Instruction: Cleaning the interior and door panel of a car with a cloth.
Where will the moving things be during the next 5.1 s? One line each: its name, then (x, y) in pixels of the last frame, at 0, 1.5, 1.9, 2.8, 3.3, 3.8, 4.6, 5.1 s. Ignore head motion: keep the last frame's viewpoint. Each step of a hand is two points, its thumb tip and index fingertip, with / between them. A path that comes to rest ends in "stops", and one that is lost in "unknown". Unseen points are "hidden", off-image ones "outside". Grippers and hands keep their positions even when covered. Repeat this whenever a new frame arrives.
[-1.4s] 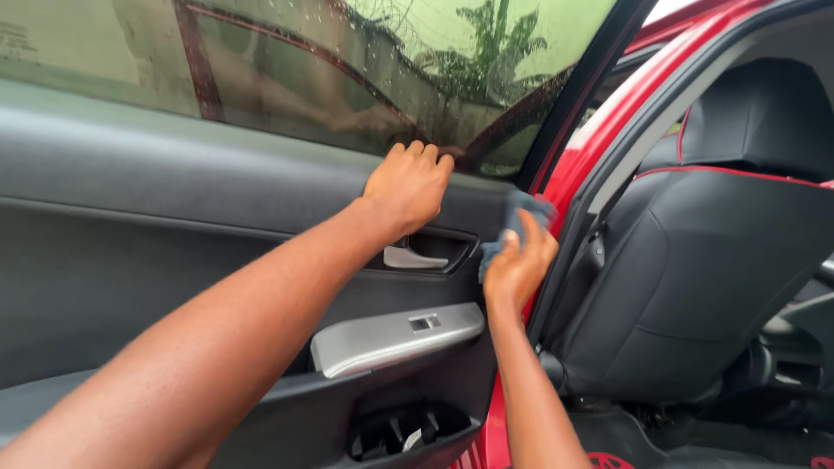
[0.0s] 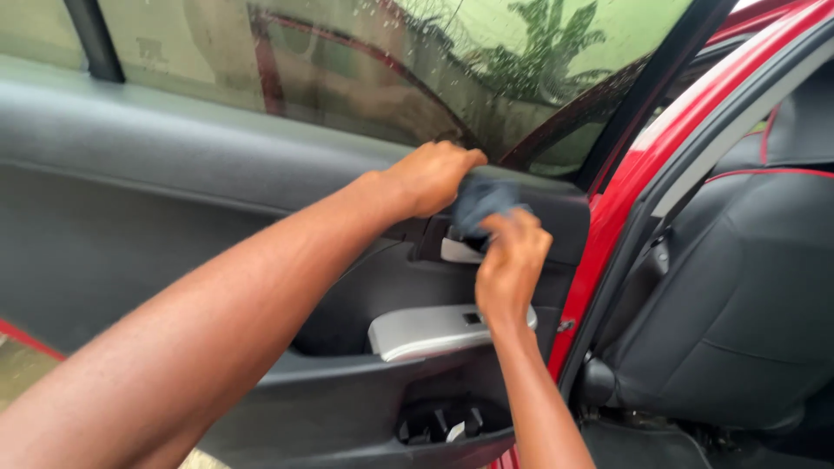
blue-grey cleaning cloth: (485, 207) (516, 240) (490, 263) (495, 270) (580, 246) (597, 238) (607, 229) (567, 255)
left hand: (451, 181)/(481, 162) (446, 254)/(490, 165) (452, 253)/(500, 164) (431, 252)/(498, 164) (487, 253)/(505, 159) (509, 245)/(531, 173) (516, 236)/(538, 165) (510, 234)/(539, 166)
right hand: (481, 240)/(469, 223) (521, 277)/(504, 245) (486, 281)/(487, 256) (491, 273)/(511, 267) (555, 265)/(585, 246) (578, 251)/(595, 230) (587, 241)/(613, 216) (568, 262)/(595, 241)

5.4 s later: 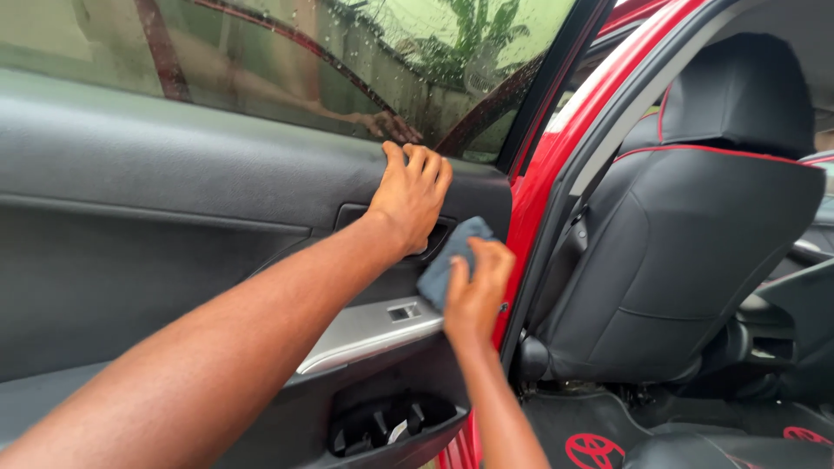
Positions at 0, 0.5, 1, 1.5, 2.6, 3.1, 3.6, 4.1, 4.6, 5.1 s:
blue-grey cleaning cloth: (455, 257) (461, 263) (454, 280) (458, 285) (472, 341) (478, 328) (464, 387) (463, 365) (492, 274) (484, 329)
left hand: (417, 223)/(438, 156) (415, 222)/(435, 157) (418, 222)/(439, 155) (421, 229)/(446, 160) (461, 331)/(480, 281) (444, 329)/(463, 292) (434, 333)/(467, 295) (434, 334)/(468, 294) (436, 333)/(467, 293) (441, 344)/(468, 287)
right hand: (468, 256)/(483, 239) (469, 276)/(467, 258) (454, 298)/(437, 285) (472, 300)/(454, 284) (472, 330)/(473, 311) (459, 340)/(480, 316) (469, 378)/(486, 361) (469, 357)/(492, 344) (483, 278)/(511, 259) (448, 344)/(475, 321)

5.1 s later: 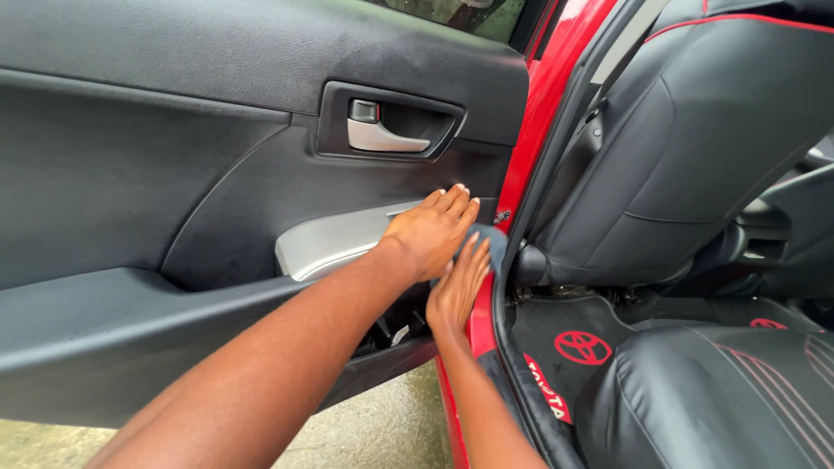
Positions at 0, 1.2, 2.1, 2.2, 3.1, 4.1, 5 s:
blue-grey cleaning cloth: (486, 245) (476, 280) (453, 284) (420, 285) (392, 288) (398, 247) (381, 219)
left hand: (444, 261)/(472, 200) (455, 251)/(465, 204) (455, 247)/(465, 201) (455, 246)/(467, 202) (441, 207)/(459, 183) (342, 225)/(368, 207) (323, 196)/(335, 181)
right hand: (448, 262)/(477, 237) (433, 279)/(461, 259) (393, 266)/(416, 253) (359, 284)/(394, 257) (404, 289)/(417, 257) (365, 267)/(394, 230) (368, 236)/(360, 221)

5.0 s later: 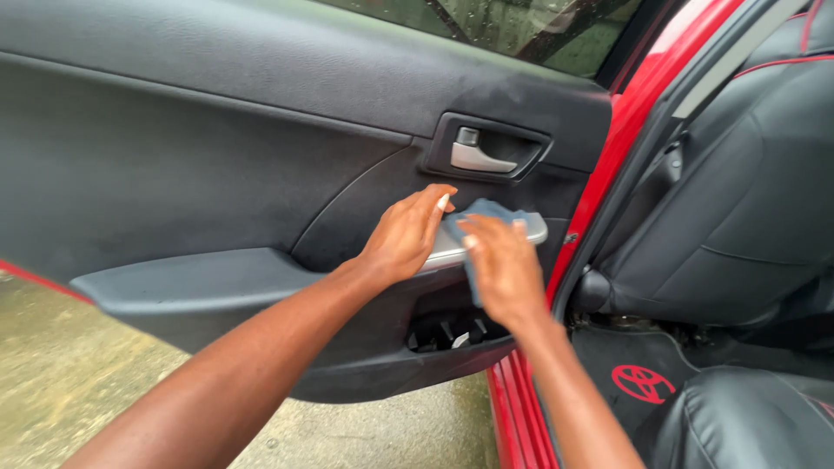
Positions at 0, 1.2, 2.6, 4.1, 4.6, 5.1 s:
blue-grey cleaning cloth: (483, 227) (412, 223) (430, 199) (533, 226) (531, 211) (562, 219)
left hand: (443, 201)/(451, 190) (363, 211)/(361, 218) (408, 224)/(401, 227) (409, 232)/(399, 219) (455, 238)/(456, 231) (512, 265)/(522, 225)
right hand: (472, 239)/(462, 226) (395, 259)/(388, 248) (433, 206)/(446, 196) (497, 215)/(504, 203) (531, 213)/(542, 201) (569, 190)/(581, 191)

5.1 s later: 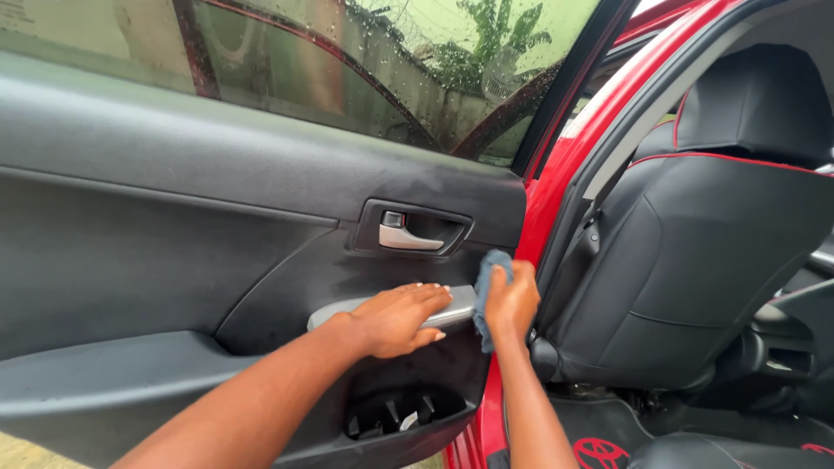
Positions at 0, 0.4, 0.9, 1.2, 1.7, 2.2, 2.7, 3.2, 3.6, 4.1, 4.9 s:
blue-grey cleaning cloth: (490, 289) (490, 293) (458, 269) (471, 258) (445, 210) (452, 141) (351, 156) (322, 161) (292, 156) (254, 155) (261, 157)
left hand: (438, 337)/(448, 297) (450, 335)/(458, 295) (445, 332)/(450, 299) (448, 320)/(451, 303) (407, 307)/(402, 302) (303, 151)/(291, 145) (286, 157)/(276, 151) (204, 110)/(188, 118) (161, 95)/(138, 108) (156, 96)/(133, 112) (151, 99)/(131, 115)
right hand: (493, 262)/(505, 262) (510, 267)/(517, 279) (470, 261)/(479, 250) (472, 254)/(483, 246) (440, 198)/(448, 190) (439, 147)/(455, 131) (360, 154)/(360, 147) (310, 166)/(304, 149) (256, 163)/(254, 131) (229, 179)/(218, 137) (211, 154)/(225, 119)

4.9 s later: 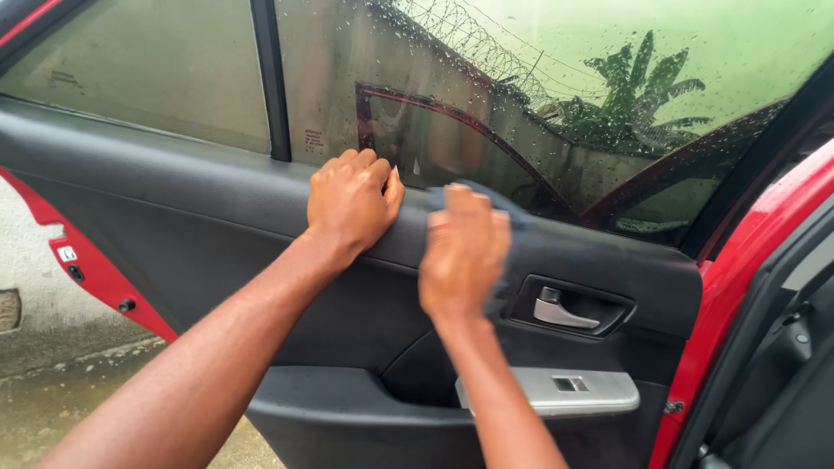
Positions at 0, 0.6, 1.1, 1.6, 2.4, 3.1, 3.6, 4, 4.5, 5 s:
blue-grey cleaning cloth: (477, 221) (452, 225) (500, 230) (545, 229) (548, 229) (505, 229) (491, 233) (442, 225) (407, 198) (399, 194)
left hand: (397, 172)/(380, 184) (398, 171)/(381, 183) (397, 172)/(381, 182) (396, 174)/(382, 183) (397, 177)/(383, 185) (399, 177)/(384, 185) (393, 179)/(378, 186) (360, 166)/(347, 173) (299, 155)/(290, 161) (298, 146)/(283, 158)
right hand: (438, 217)/(451, 189) (425, 245)/(442, 205) (465, 237)/(485, 201) (504, 224)/(527, 198) (509, 232)/(525, 203) (487, 243)/(504, 206) (466, 239)/(482, 204) (419, 226)/(427, 192) (370, 187)/(374, 169) (356, 189)/(370, 169)

